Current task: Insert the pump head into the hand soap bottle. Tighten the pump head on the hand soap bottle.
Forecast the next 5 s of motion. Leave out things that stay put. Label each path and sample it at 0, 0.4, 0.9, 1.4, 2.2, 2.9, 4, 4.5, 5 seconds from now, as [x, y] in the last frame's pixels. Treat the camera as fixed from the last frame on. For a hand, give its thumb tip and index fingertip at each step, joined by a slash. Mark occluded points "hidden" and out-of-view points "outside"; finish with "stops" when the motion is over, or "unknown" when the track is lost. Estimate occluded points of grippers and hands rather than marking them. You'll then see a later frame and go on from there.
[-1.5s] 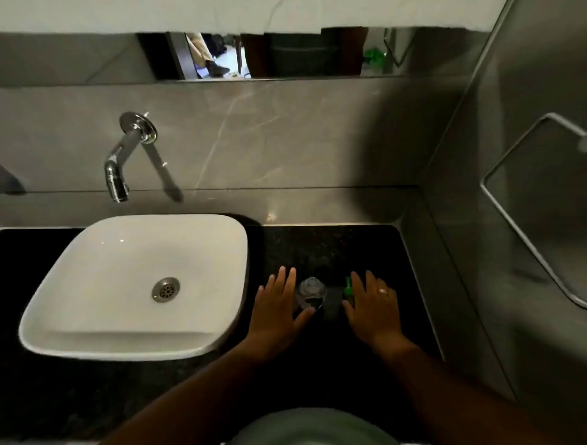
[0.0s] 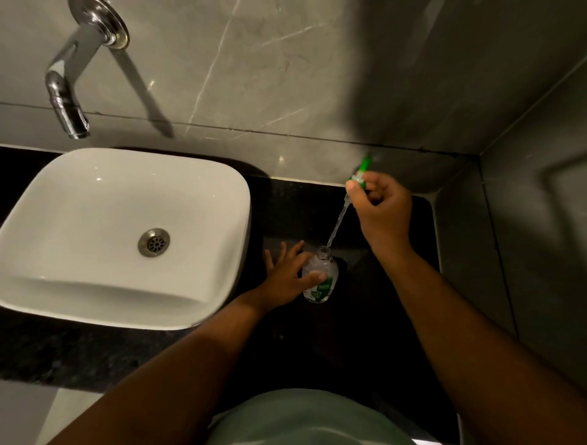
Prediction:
green pump head with tube: [359, 178] [328, 230] [327, 240] [329, 243] [325, 243] stops
left hand: [325, 275]/[319, 255] [326, 273]/[317, 251] stops
right hand: [351, 181]/[356, 179] [321, 240]/[327, 228] [316, 250]/[328, 237] [311, 247]/[331, 222] [322, 254]/[319, 231] [317, 255]/[320, 238] [311, 252]/[321, 239] [322, 261]/[321, 241] [324, 266]/[346, 231]

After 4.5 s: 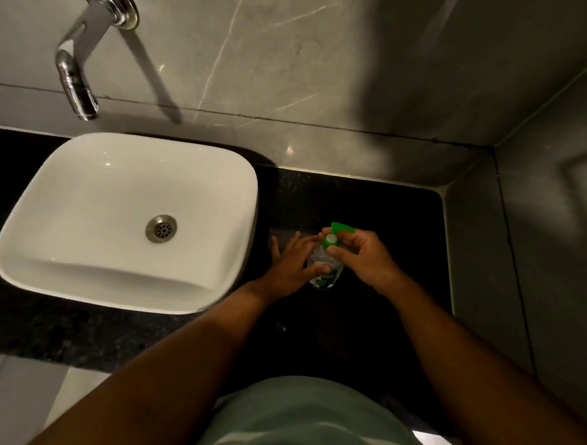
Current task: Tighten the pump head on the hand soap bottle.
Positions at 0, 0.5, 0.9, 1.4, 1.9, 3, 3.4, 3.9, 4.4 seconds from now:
green pump head with tube: [334, 236] [331, 236] [335, 234] [333, 234] [336, 236] [334, 238] [329, 257] [328, 271] [329, 273]
left hand: [329, 265]/[324, 236] [332, 263]/[322, 237] [334, 265]/[324, 238] [332, 263]/[321, 238] [333, 266]/[323, 239] [328, 266]/[320, 244] [322, 279]/[318, 253] [330, 288]/[323, 262] [332, 288]/[327, 262]
right hand: [328, 251]/[327, 231] [330, 256]/[353, 222] [327, 248]/[348, 214] [326, 251]/[341, 216] [327, 244]/[327, 225] [321, 247]/[329, 242] [312, 272]/[331, 249] [333, 274]/[325, 257] [328, 261]/[338, 268]

